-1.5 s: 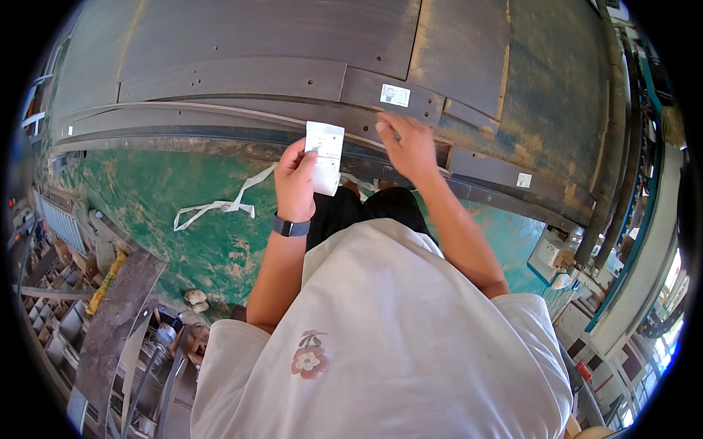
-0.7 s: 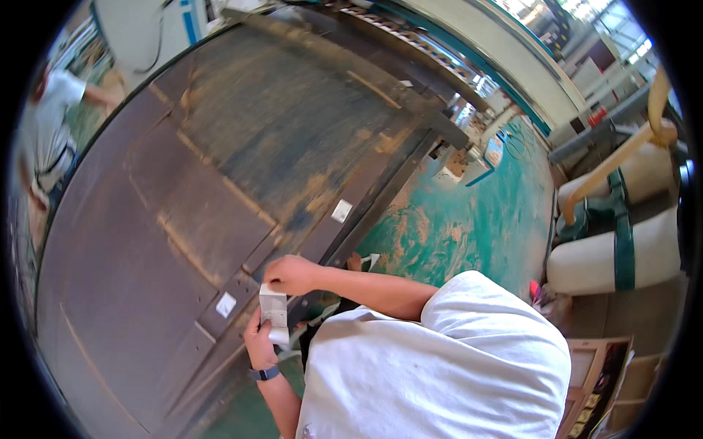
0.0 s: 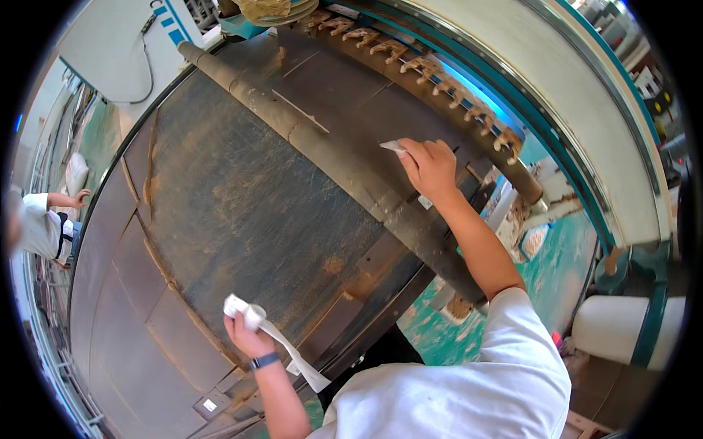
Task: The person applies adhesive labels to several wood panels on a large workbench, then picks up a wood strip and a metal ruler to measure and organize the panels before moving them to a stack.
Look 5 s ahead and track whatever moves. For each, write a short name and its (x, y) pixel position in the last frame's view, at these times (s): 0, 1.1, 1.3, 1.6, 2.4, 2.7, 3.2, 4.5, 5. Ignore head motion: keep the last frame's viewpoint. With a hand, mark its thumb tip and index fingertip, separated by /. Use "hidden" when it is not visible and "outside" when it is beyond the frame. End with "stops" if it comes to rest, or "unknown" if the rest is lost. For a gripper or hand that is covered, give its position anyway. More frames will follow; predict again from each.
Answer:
roll of white labels: (247, 313) (268, 273) (268, 263) (263, 269) (269, 358) (273, 405) outside (226, 417) (242, 433)
white adhesive label: (392, 146) (323, 96) (331, 93) stops
white adhesive label: hidden hidden hidden hidden hidden (223, 359) (182, 315) (210, 363) (210, 363)
left hand: (239, 313)/(233, 303) (263, 275)/(261, 274) (266, 263)/(260, 261) (256, 269)/(252, 261) (260, 350)/(257, 340) (268, 409)/(267, 404) outside/(261, 438) (220, 421)/(215, 416) (237, 431)/(232, 425)
right hand: (404, 156)/(405, 145) (334, 103)/(332, 90) (349, 112)/(351, 107) (296, 217)/(284, 203) (249, 350)/(245, 339) (221, 356)/(224, 354) (184, 318)/(184, 314) (221, 399)/(215, 389) (225, 428)/(223, 425)

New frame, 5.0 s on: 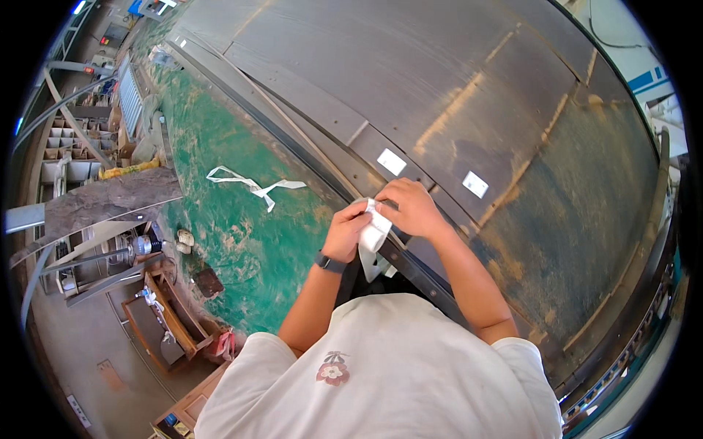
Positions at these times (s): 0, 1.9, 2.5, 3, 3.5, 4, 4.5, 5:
roll of white labels: (375, 227) (258, 128) (330, 130) (329, 139) (306, 195) (355, 199) (543, 235) (539, 248)
white adhesive label: hidden hidden (401, 109) (554, 254) (559, 318) (577, 345) (635, 301) (656, 241)
left hand: (370, 214)/(376, 204) (258, 124)/(262, 121) (327, 124)/(338, 119) (327, 134)/(334, 123) (304, 194)/(309, 179) (353, 192)/(359, 175) (543, 231)/(546, 221) (538, 241)/(540, 239)
right hand: (384, 204)/(384, 197) (264, 107)/(269, 102) (406, 118)/(408, 121) (543, 258)/(545, 262) (546, 322)/(546, 329) (574, 356)/(579, 355) (634, 302)/(630, 301) (655, 246)/(655, 253)

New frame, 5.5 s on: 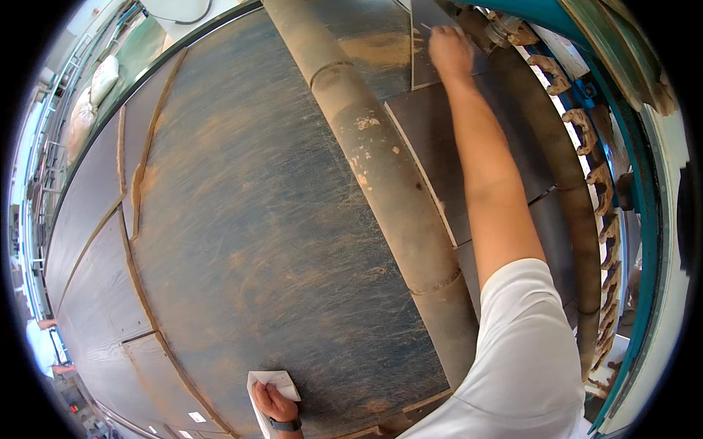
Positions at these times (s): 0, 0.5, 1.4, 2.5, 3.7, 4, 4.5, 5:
roll of white labels: (277, 385) (278, 382) (279, 382) (281, 381) (272, 369) (270, 363) (259, 421) outside
white adhesive label: (490, 167) (490, 167) (490, 167) (477, 177) (345, 255) stops
white adhesive label: (427, 27) (443, 52) (364, 72) hidden hidden hidden hidden hidden
small dark brown wood panel: (431, 53) (431, 53) (389, 60) (370, 52) stops
dark brown rectangular wood panel: (456, 154) (456, 154) (456, 154) (458, 149) (358, 207) stops
dark brown rectangular wood panel: (538, 252) (538, 252) (538, 252) (538, 252) (503, 283) (489, 307) (390, 364) (390, 364)
narrow dark brown wood panel: (515, 367) (515, 367) (515, 367) (515, 367) (515, 367) (515, 367) (496, 361) (431, 382)
left hand: (268, 387)/(266, 382) (270, 384)/(270, 380) (271, 382)/(271, 377) (271, 383)/(268, 377) (260, 369)/(255, 361) (258, 365)/(253, 356) (248, 425)/(243, 413) outside
right hand: (417, 39)/(432, 31) (416, 70)/(436, 66) (356, 100)/(356, 94) (518, 118)/(538, 120) (551, 202)/(564, 202) (521, 226)/(538, 214) (533, 315)/(533, 297) (502, 360)/(500, 347)

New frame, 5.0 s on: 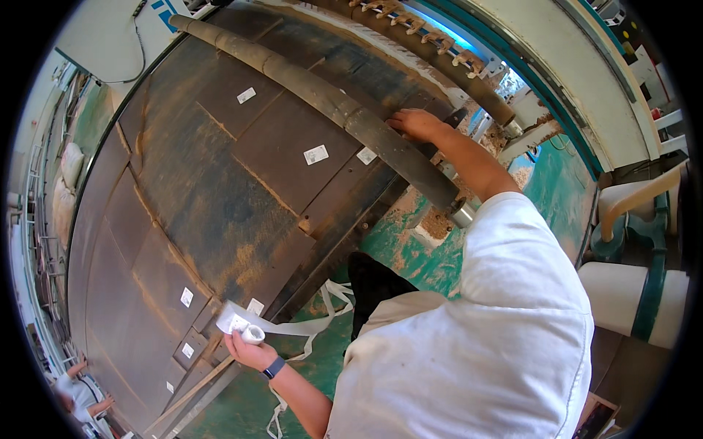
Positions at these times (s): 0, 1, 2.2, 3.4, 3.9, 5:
roll of white labels: (243, 326) (261, 356) outside (180, 379) (176, 371) outside
white adhesive label: hidden hidden hidden (136, 192) (132, 221) (132, 221)
left hand: (233, 332)/(227, 325) (260, 365)/(245, 360) outside (177, 381)/(177, 379) (173, 371)/(172, 369) outside
right hand: (407, 136)/(391, 122) (280, 161)/(287, 157) outside (139, 199)/(143, 194) (130, 279)/(136, 269) (182, 435)/(182, 432)

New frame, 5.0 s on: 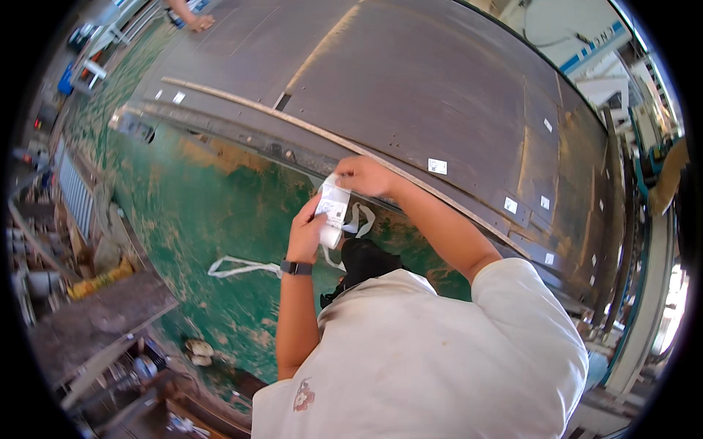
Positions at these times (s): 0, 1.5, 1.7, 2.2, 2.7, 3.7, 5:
roll of white labels: (332, 213) (188, 138) (181, 129) (160, 101) (168, 76) (212, 74) (199, 110)
white adhesive label: hidden hidden (209, 88) (292, 51) (251, 65) stops
left hand: (326, 215)/(328, 200) (189, 132)/(196, 125) (176, 131)/(182, 124) (155, 102)/(159, 98) (164, 77)/(171, 71) (212, 73)/(217, 68) (199, 107)/(206, 104)
right hand: (341, 181)/(339, 177) (190, 127)/(196, 123) (213, 87)/(215, 90) (285, 53)/(291, 56) (174, 72)/(183, 64) outside/(317, 4) (167, 110)/(176, 105)

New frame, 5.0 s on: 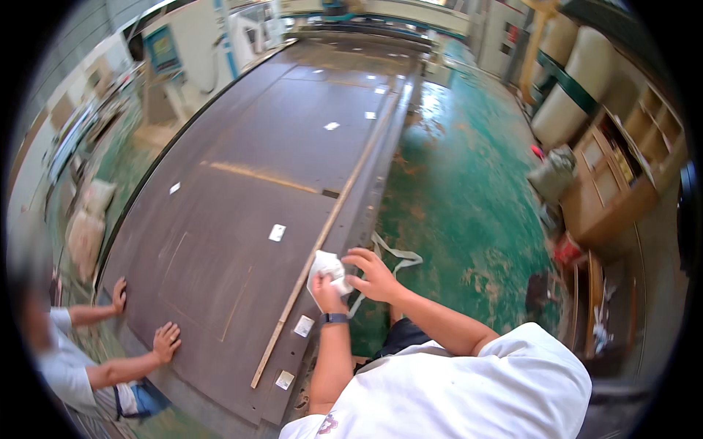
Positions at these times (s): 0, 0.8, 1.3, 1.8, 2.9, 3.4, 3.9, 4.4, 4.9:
roll of white labels: (332, 273) (551, 354) (587, 336) (593, 319) hidden hidden hidden hidden hidden
long thin wood strip: (335, 214) (335, 214) (335, 214) (335, 214) (335, 214) (335, 214) (335, 214) (346, 182) (371, 155)
left hand: (327, 273)/(325, 265) (550, 350)/(552, 344) (587, 329)/(589, 323) (593, 314)/(591, 312) (486, 376)/(476, 377) (444, 353)/(436, 353) (387, 269)/(380, 268) (344, 203)/(332, 201) (355, 178)/(343, 184)
right hand: (350, 276)/(347, 259) (552, 363)/(550, 357) (590, 344)/(589, 337) (591, 327)/(592, 321) (538, 297)/(532, 291) (519, 277)/(514, 274) (468, 234)/(465, 231) (451, 190)/(448, 188) (413, 122)/(410, 106)

